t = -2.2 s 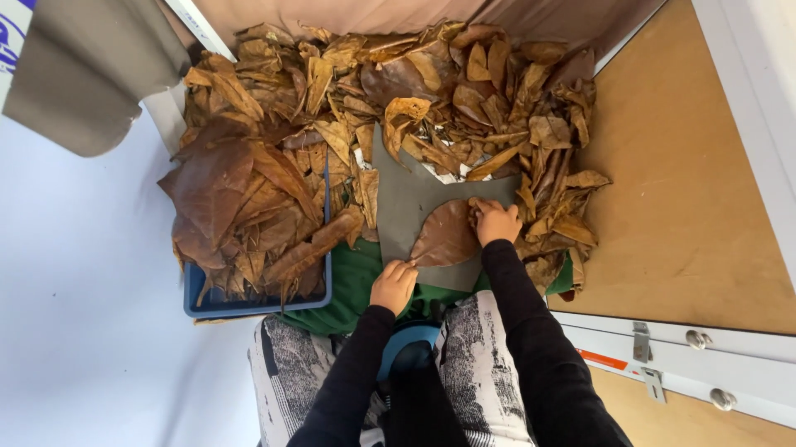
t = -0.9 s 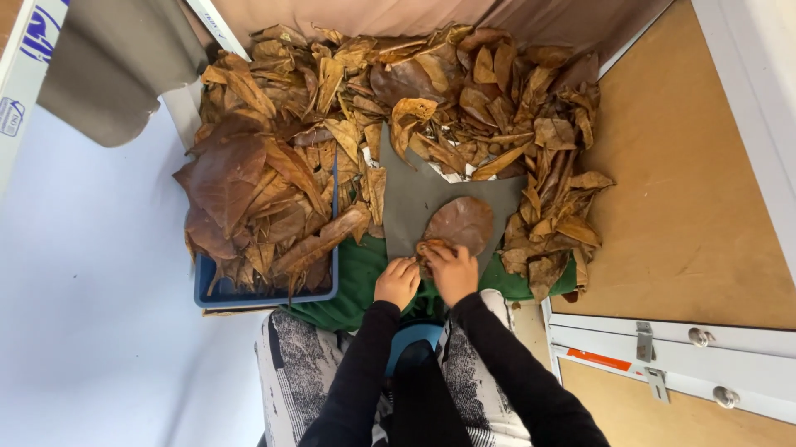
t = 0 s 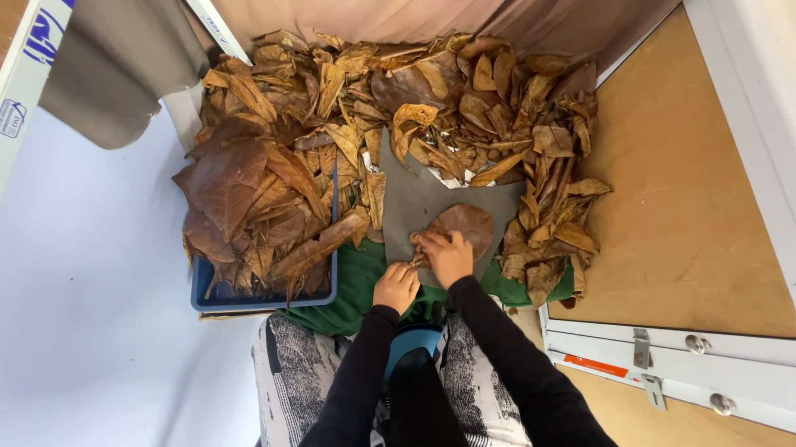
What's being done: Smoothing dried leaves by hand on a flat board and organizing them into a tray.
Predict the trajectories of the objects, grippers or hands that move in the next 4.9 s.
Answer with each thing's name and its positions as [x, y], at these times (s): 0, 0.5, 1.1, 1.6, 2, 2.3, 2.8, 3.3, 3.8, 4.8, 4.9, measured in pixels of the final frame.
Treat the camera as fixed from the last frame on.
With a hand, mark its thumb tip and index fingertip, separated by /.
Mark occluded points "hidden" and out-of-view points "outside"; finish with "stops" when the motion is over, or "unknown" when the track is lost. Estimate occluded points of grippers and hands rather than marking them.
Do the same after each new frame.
large brown dried leaf: [459, 232] [449, 240] [451, 237] [460, 231] [449, 241] [448, 239] [443, 238] [447, 239] [450, 237] [458, 244] [468, 238]
crumpled brown wiping wad: [424, 243] [475, 215] [486, 229] [424, 245] [466, 219] [478, 215] [443, 224] [471, 213] [480, 229] [504, 224] [519, 221]
left hand: [416, 272]/[415, 271] [416, 272]/[417, 271] [418, 271]/[417, 271] [417, 273]/[416, 273] [419, 272]/[418, 273] [416, 270]/[413, 271] [413, 272]/[412, 273] [415, 272]/[414, 273] [414, 272]/[413, 273] [417, 258]/[414, 255] [419, 245]/[421, 242]
right hand: [425, 246]/[420, 238] [475, 215]/[474, 205] [483, 229]/[483, 218] [425, 250]/[420, 243] [470, 222]/[469, 214] [475, 214]/[474, 204] [440, 230]/[435, 217] [472, 216]/[468, 210] [478, 231]/[476, 220] [504, 219]/[507, 208] [524, 212]/[528, 198]

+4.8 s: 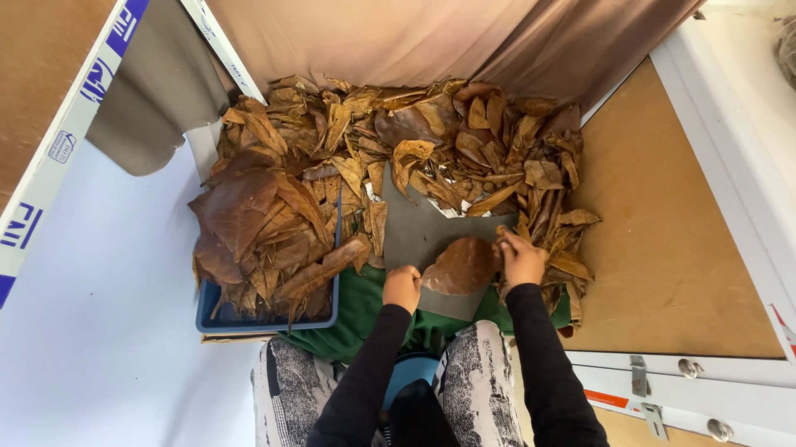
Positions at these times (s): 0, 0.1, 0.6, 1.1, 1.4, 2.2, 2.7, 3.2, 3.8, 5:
large brown dried leaf: [460, 267] [469, 260] [458, 261] [446, 269] [454, 255] [454, 252] [447, 261] [454, 252] [441, 260] [452, 254]
crumpled brown wiping wad: [504, 247] [517, 243] [415, 271] [480, 246] [414, 270] [424, 268] [484, 249] [415, 267] [461, 241] [441, 275]
left hand: [420, 280]/[418, 277] [422, 266]/[424, 263] [419, 297]/[417, 291] stops
right hand: [504, 243]/[506, 232] [522, 235]/[525, 222] [417, 278]/[409, 266] [477, 248]/[477, 238] [414, 275]/[410, 266] [426, 273]/[421, 271] [480, 252]/[480, 243] [415, 272]/[410, 265] [457, 250]/[454, 241] [441, 280]/[437, 269]

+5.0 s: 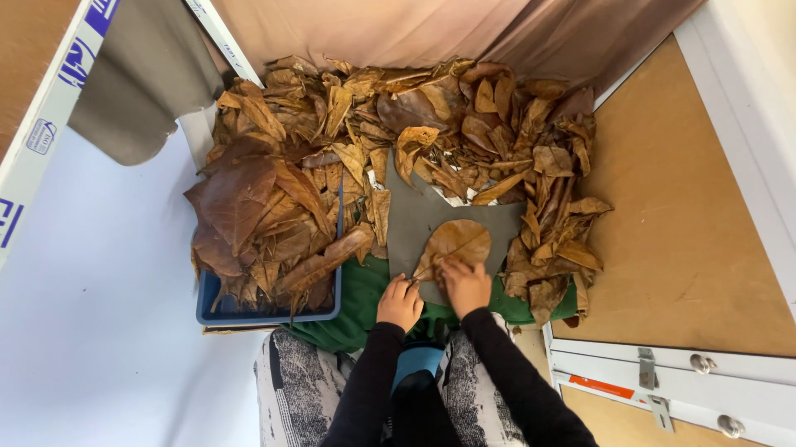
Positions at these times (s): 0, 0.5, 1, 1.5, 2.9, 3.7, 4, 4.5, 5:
large brown dried leaf: [455, 246] [449, 249] [444, 251] [442, 251] [311, 169] [227, 204] stops
small round brown dried leaf: [405, 109] [405, 109] [405, 109] [405, 109] [405, 109] [405, 109] [409, 106] [408, 109] [396, 126]
crumpled brown wiping wad: [444, 267] [481, 239] [460, 238] [449, 236] [475, 261] stops
left hand: [417, 292]/[418, 283] [418, 289]/[417, 276] [416, 288]/[417, 274] [416, 289]/[417, 274] [282, 194]/[285, 207] [346, 180]/[345, 174] [387, 121]/[383, 110] [379, 109]/[380, 106] [358, 111]/[374, 99]
right hand: [444, 272]/[440, 261] [478, 240]/[479, 230] [458, 241]/[456, 232] [449, 243]/[445, 238] [475, 263]/[481, 252] [470, 261]/[474, 251] [472, 260]/[474, 250] [474, 261]/[475, 251] [468, 261]/[472, 250]

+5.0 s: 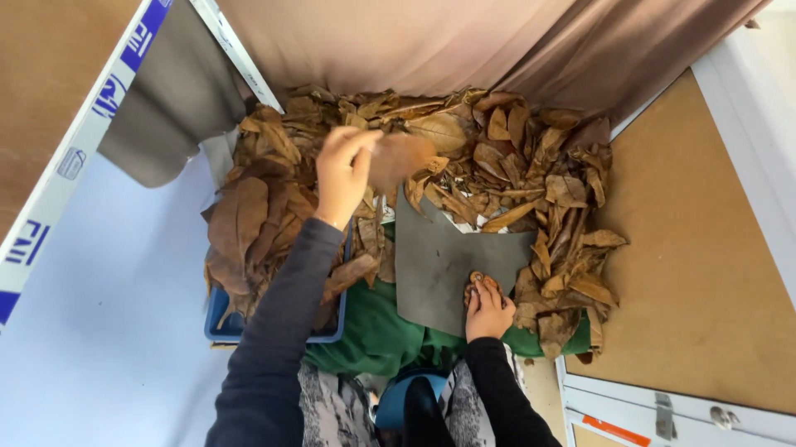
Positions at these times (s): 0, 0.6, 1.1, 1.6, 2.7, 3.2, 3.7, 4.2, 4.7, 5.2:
small round brown dried leaf: [400, 159] [444, 288] [464, 276] [454, 280] [438, 282] [454, 276] [446, 282] [450, 277] [454, 280] [445, 284]
crumpled brown wiping wad: [479, 287] [510, 299] [425, 289] [485, 263] [453, 260] [413, 285] [475, 265] [454, 289] [414, 297] [475, 260]
left hand: [365, 144]/[380, 134] [422, 302]/[417, 288] [419, 303]/[418, 302] [420, 304]/[421, 303] [412, 313]/[413, 314] stops
right hand: [475, 291]/[479, 280] [511, 296]/[519, 288] [424, 293]/[422, 283] [481, 266]/[482, 255] [454, 261]/[452, 252] [415, 299]/[411, 282] [475, 270]/[473, 255] [457, 297]/[451, 283] [416, 305]/[410, 296] [476, 263]/[474, 250]

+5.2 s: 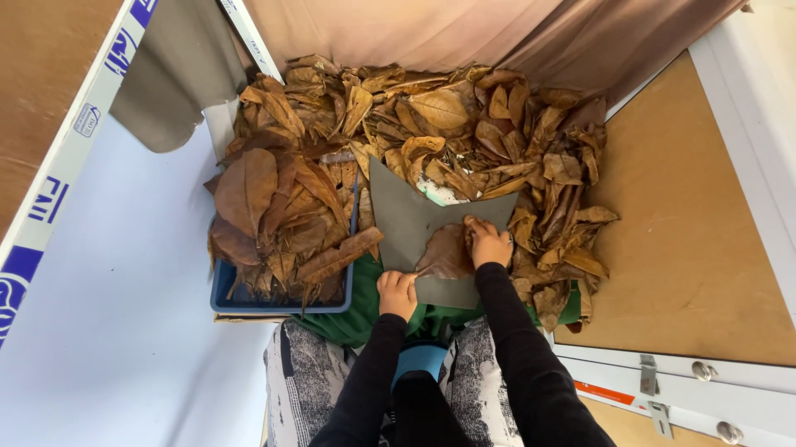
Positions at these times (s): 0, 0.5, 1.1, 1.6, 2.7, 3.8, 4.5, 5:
small round brown dried leaf: [446, 252] [454, 249] [448, 250] [456, 247] [438, 231] [434, 246] [440, 247] [446, 242]
crumpled brown wiping wad: [474, 231] [423, 266] [477, 232] [432, 238] [492, 253] [444, 224] [464, 223] [422, 260]
left hand: [411, 281]/[416, 279] [411, 279]/[412, 279] [412, 282]/[417, 280] [412, 281]/[417, 279] [410, 259]/[407, 264] [412, 272]/[403, 277] stops
right hand: [475, 234]/[473, 221] [425, 277]/[420, 263] [477, 240]/[478, 226] [432, 245]/[428, 234] [493, 257]/[493, 242] [446, 233]/[442, 222] [462, 227]/[463, 217] [422, 272]/[418, 260]

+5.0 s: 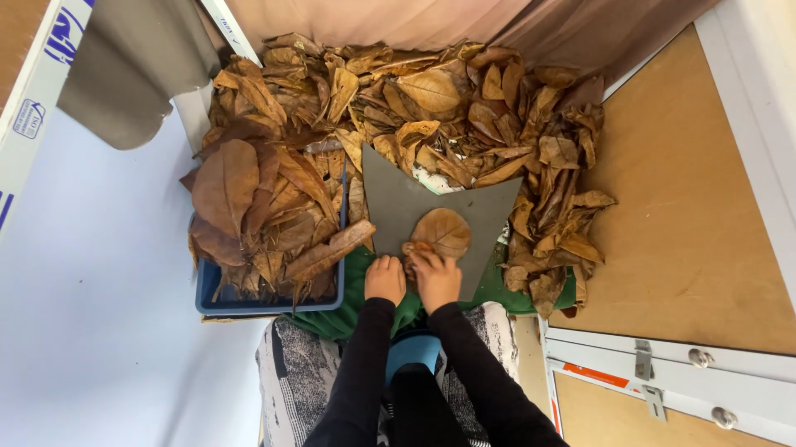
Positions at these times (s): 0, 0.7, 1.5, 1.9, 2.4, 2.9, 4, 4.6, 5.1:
small round brown dried leaf: [440, 233] [442, 232] [441, 230] [430, 239] [443, 229] [434, 236] [251, 179] stops
crumpled brown wiping wad: [415, 253] [412, 252] [419, 241] [442, 220] [411, 237] [467, 231] [453, 243] [456, 243] [460, 248]
left hand: [401, 265]/[396, 269] [402, 270]/[398, 267] [403, 267]/[399, 269] [404, 268]/[399, 270] [405, 268]/[400, 267] [404, 268]/[398, 270] [261, 235]/[236, 228] [407, 98]/[409, 101] [405, 90]/[411, 85]
right hand: [416, 265]/[411, 253] [412, 256]/[406, 249] [421, 246]/[416, 239] [445, 222]/[440, 212] [409, 243]/[405, 237] [466, 236]/[467, 225] [449, 248]/[451, 236] [454, 249]/[455, 235] [459, 254]/[458, 242]

